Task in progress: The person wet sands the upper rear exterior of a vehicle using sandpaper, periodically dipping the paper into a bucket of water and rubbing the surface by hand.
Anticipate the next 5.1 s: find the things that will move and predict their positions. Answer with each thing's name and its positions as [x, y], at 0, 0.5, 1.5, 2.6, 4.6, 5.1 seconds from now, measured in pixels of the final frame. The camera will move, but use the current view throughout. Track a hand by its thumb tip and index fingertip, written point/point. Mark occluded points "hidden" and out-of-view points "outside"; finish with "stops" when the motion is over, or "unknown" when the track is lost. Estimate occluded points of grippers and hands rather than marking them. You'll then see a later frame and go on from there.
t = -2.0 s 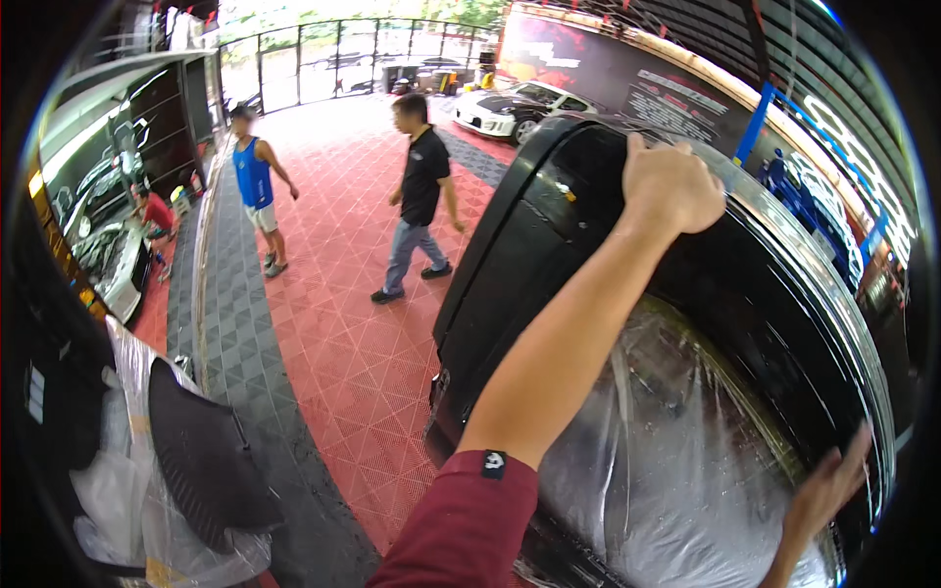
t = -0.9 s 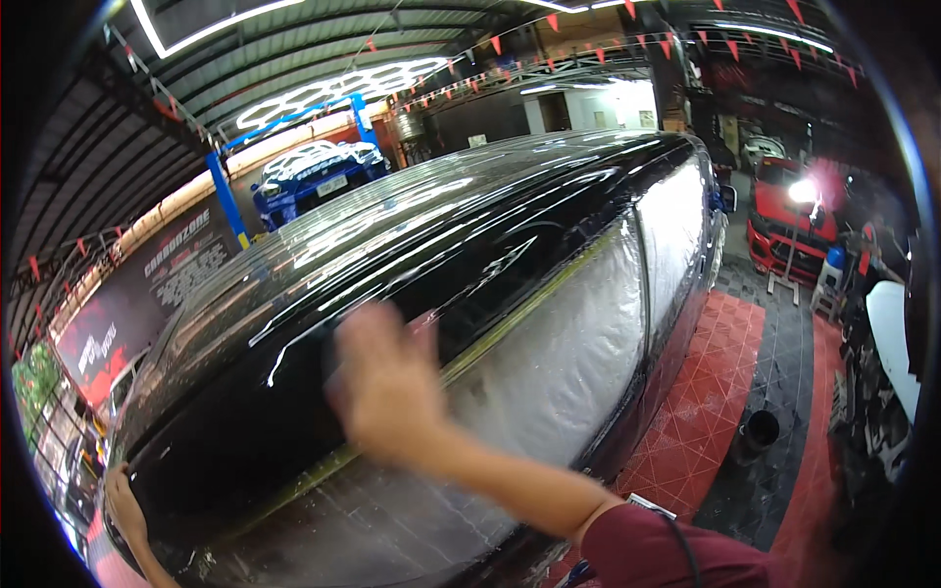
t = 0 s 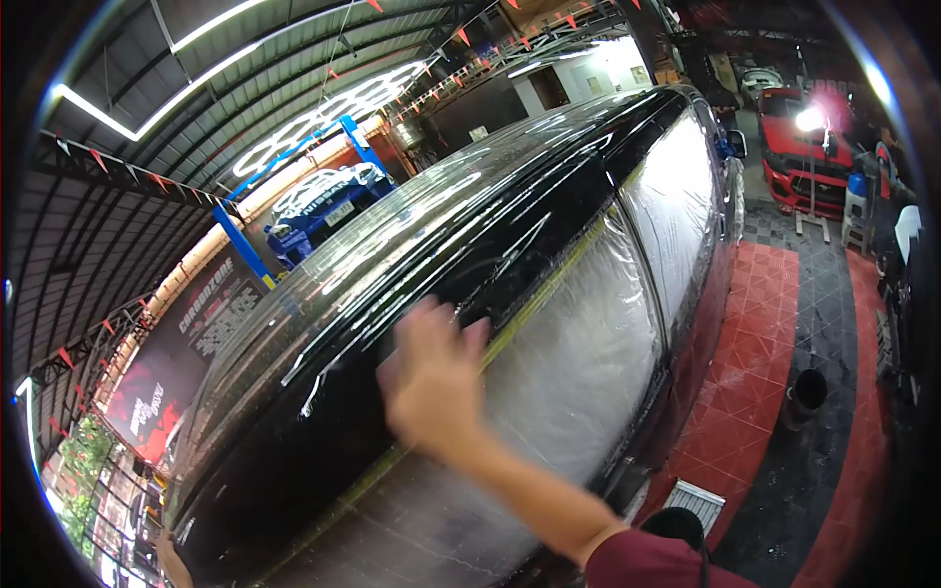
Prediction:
dark sandpaper sheet: [394, 360] [350, 393] [331, 426] [188, 524] hidden hidden
left hand: [164, 534]/[169, 529] [154, 545]/[162, 543] [161, 545]/[168, 542] [145, 516]/[151, 513] [138, 492]/[138, 490] [134, 493]/[141, 493]
right hand: [395, 362]/[413, 311] [353, 411]/[361, 348] [351, 445]/[321, 393] [206, 523]/[170, 512] [231, 442]/[214, 422] [241, 427]/[229, 397]

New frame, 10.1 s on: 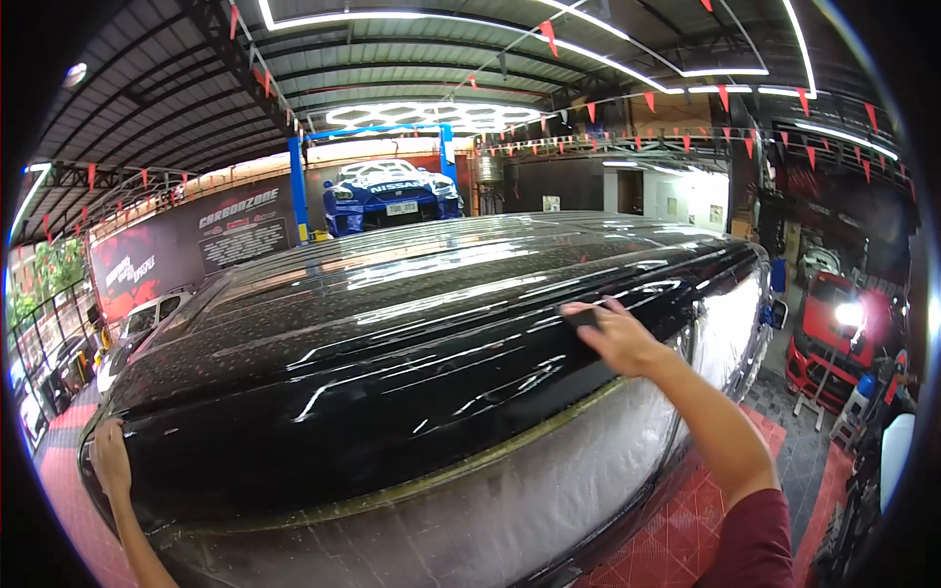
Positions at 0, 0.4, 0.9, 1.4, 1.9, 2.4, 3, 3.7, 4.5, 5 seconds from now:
dark sandpaper sheet: [584, 319] [415, 382] [476, 352] [359, 389] [222, 418] [258, 417] [512, 281] [256, 386] [338, 350] [248, 359]
left hand: [109, 421]/[112, 419] [112, 419]/[115, 420] [111, 416]/[116, 417] [111, 419]/[117, 420] [116, 410]/[123, 415] [114, 422]/[123, 433] [241, 404]/[238, 403] [255, 388]/[251, 361] [362, 350]/[352, 331] [262, 364]/[257, 353]
right hand: [581, 330]/[568, 308] [420, 401]/[396, 370] [461, 376]/[429, 348] [368, 407]/[337, 370] [235, 439]/[219, 395] [284, 440]/[258, 405] [524, 313]/[521, 282] [479, 314]/[480, 326] [509, 303]/[514, 302] [572, 278]/[577, 281]

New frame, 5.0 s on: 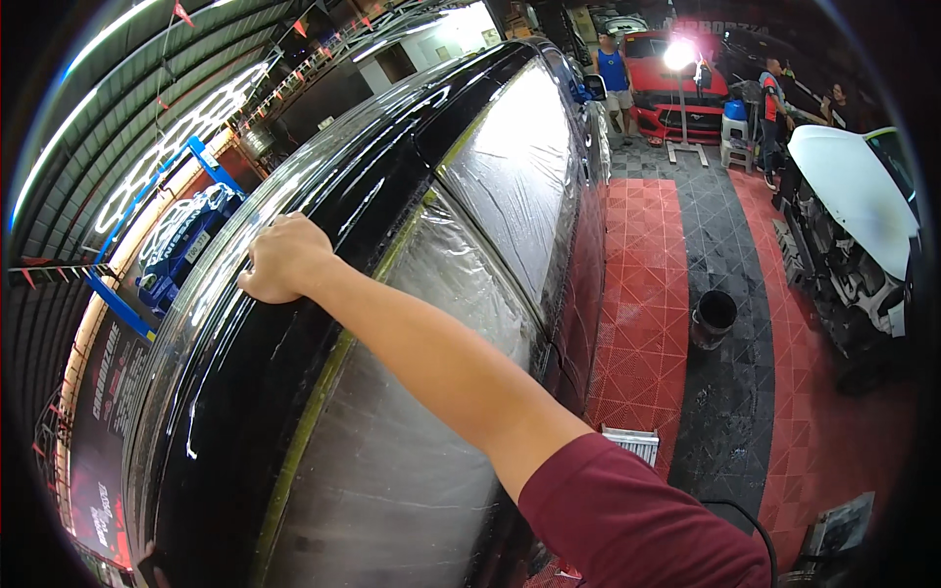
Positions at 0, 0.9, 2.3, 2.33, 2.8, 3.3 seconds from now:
dark sandpaper sheet: [148, 566] [153, 574] hidden hidden hidden [185, 525]
right hand: [246, 275]/[269, 259] [245, 270]/[268, 254] [247, 273]/[276, 254] [244, 273]/[272, 255] [288, 244]/[302, 234] [294, 227]/[299, 220]

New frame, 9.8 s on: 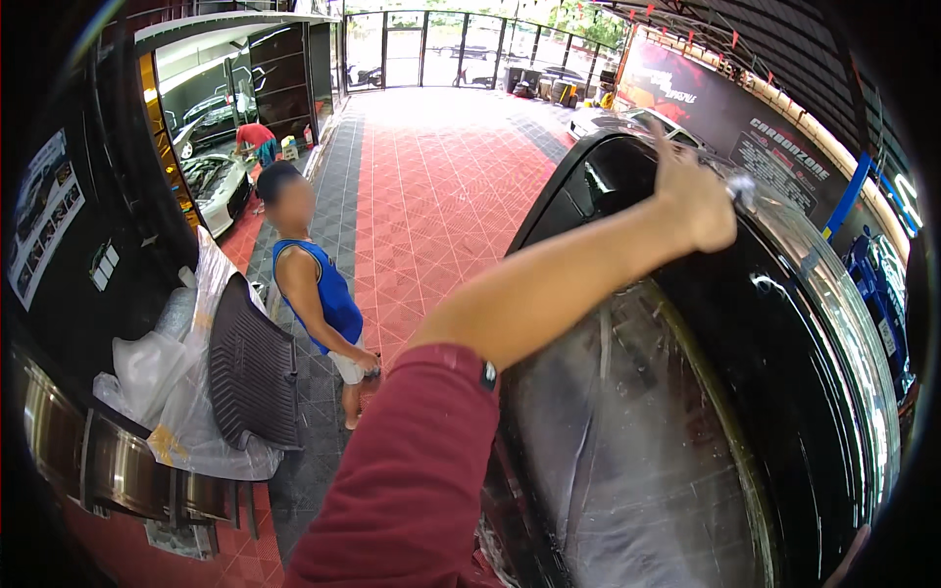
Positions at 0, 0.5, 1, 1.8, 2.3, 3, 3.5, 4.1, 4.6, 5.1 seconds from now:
dark sandpaper sheet: [738, 191] [817, 415] [843, 383] [642, 168] [643, 157] [643, 149] [665, 160] [653, 161] [637, 155] [619, 148]
left hand: [718, 217]/[710, 200] [814, 446]/[827, 407] [843, 381]/[804, 430] [605, 152]/[602, 132] [563, 225]/[562, 210] [390, 478]/[389, 482] [399, 494]/[397, 495] [389, 515]/[383, 516] [385, 479]/[387, 480] [367, 238]/[386, 270]

